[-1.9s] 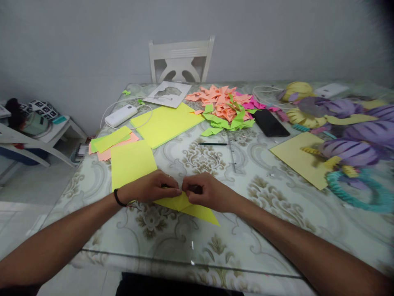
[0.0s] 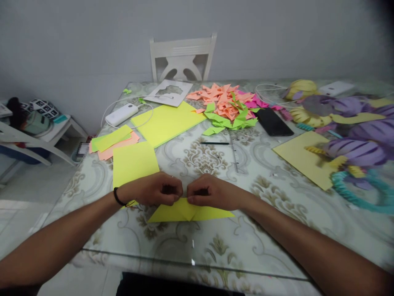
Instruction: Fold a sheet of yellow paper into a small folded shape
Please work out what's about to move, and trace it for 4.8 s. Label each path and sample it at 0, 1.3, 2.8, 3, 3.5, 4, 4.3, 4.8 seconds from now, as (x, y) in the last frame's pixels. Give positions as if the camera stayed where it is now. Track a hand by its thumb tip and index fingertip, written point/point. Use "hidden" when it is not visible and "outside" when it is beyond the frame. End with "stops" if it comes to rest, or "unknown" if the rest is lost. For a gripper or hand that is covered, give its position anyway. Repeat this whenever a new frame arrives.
folded yellow paper: (188, 211) (191, 214) (183, 180) (185, 183) (183, 188) (182, 191) (182, 192) (181, 196)
left hand: (173, 200)/(173, 201) (181, 201)/(169, 204) (179, 177)/(175, 180) (181, 186)/(178, 183) (179, 184)/(163, 186) (179, 186)/(180, 182) (179, 184)/(174, 181) (179, 185)/(176, 184)
right hand: (188, 203)/(197, 206) (190, 204)/(199, 206) (188, 187)/(181, 177) (188, 179)/(183, 177) (184, 186)/(187, 186) (184, 183)/(186, 180) (184, 184)/(185, 182) (184, 186)/(190, 183)

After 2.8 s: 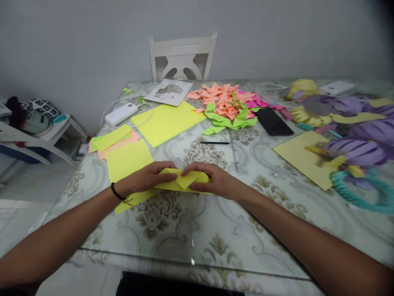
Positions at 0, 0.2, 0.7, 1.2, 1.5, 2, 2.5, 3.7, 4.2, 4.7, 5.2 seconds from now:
folded yellow paper: (183, 180) (185, 183) (183, 187) (182, 191) (182, 192) (181, 195) (181, 191) (185, 173) (184, 189) (176, 180) (174, 180)
left hand: (179, 177)/(175, 180) (181, 186)/(177, 183) (179, 183)/(163, 186) (179, 186)/(180, 182) (178, 184)/(174, 181) (179, 185)/(176, 184) (178, 183)/(175, 183) (165, 176)/(187, 174) (189, 194)/(193, 190) (182, 181)/(182, 186) (181, 182)/(182, 185)
right hand: (188, 187)/(181, 177) (188, 179)/(183, 177) (184, 186)/(187, 186) (184, 183)/(186, 180) (184, 184)/(185, 182) (184, 186)/(190, 183) (185, 184)/(186, 182) (192, 169)/(206, 173) (185, 180)/(197, 181) (182, 185)/(186, 178) (180, 186)/(193, 189)

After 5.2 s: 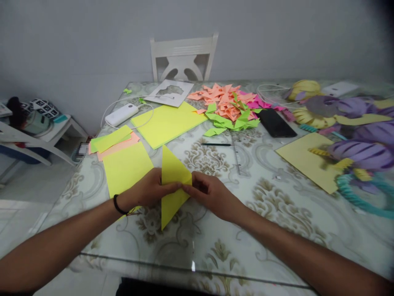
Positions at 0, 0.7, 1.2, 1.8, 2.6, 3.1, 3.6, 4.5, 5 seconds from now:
right hand: (180, 189)/(194, 192) (182, 186)/(188, 188) (182, 191)/(184, 191) (183, 191)/(187, 193) (182, 188)/(179, 160) (181, 193)/(189, 196) (182, 192)/(194, 199) stops

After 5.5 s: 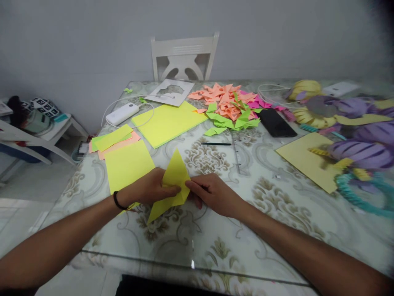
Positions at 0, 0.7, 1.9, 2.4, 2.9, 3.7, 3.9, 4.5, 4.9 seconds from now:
folded yellow paper: (174, 186) (174, 186) (173, 188) (174, 191) (174, 193) (173, 195) (174, 192) (173, 184) (173, 187)
right hand: (184, 181)/(194, 200) (180, 189)/(195, 204) (181, 195)/(193, 212) (180, 196)/(192, 213) (180, 193)/(195, 207) (181, 191)/(196, 205) (180, 198)/(195, 207) stops

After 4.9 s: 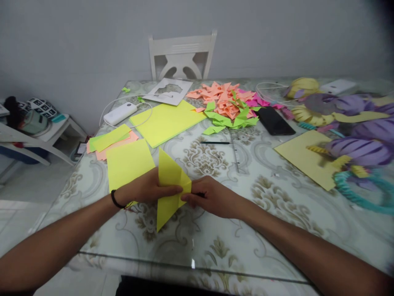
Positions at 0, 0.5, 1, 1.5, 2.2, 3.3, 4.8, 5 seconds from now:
left hand: (183, 189)/(184, 186) (183, 191)/(185, 188) (182, 198)/(183, 196) (182, 198)/(183, 197) (182, 198)/(182, 197) (183, 199)/(182, 196) (182, 196)/(182, 195) (182, 196)/(183, 194)
right hand: (179, 198)/(193, 208) (179, 199)/(195, 212) (179, 201)/(191, 214) (179, 199)/(195, 208) (179, 200)/(199, 207) (179, 197)/(197, 206) (179, 200)/(189, 212) (178, 202)/(185, 211)

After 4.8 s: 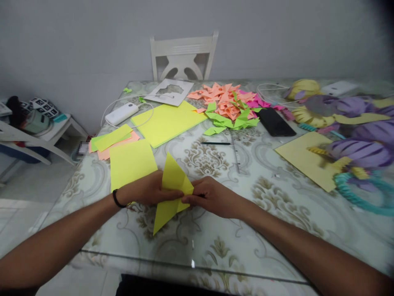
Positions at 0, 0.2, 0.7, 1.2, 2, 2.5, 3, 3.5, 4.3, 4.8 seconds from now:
right hand: (180, 200)/(190, 212) (179, 202)/(186, 211) (179, 203)/(183, 209) stops

